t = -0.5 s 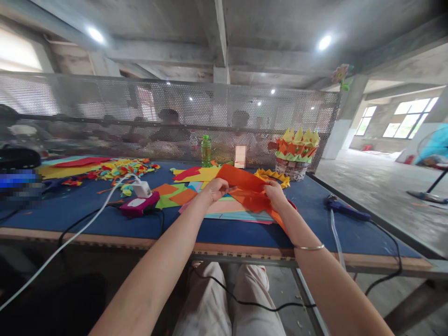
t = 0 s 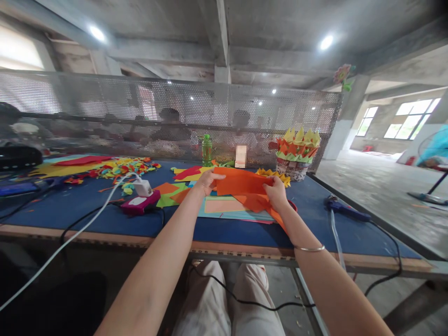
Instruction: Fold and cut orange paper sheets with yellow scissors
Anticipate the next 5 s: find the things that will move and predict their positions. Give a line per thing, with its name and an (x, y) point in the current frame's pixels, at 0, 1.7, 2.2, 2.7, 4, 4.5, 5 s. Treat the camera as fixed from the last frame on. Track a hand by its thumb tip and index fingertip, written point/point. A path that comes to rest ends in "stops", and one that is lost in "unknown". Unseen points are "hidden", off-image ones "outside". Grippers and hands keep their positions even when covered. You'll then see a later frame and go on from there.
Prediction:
orange paper sheet: (275, 215) (277, 215) (261, 196) (252, 192) hidden hidden hidden
right hand: (263, 178)/(265, 177) (261, 199)/(263, 196) (263, 174)/(264, 172) (262, 179)/(262, 179) (258, 182)/(259, 181) (257, 182)/(258, 181) (255, 183)/(254, 183)

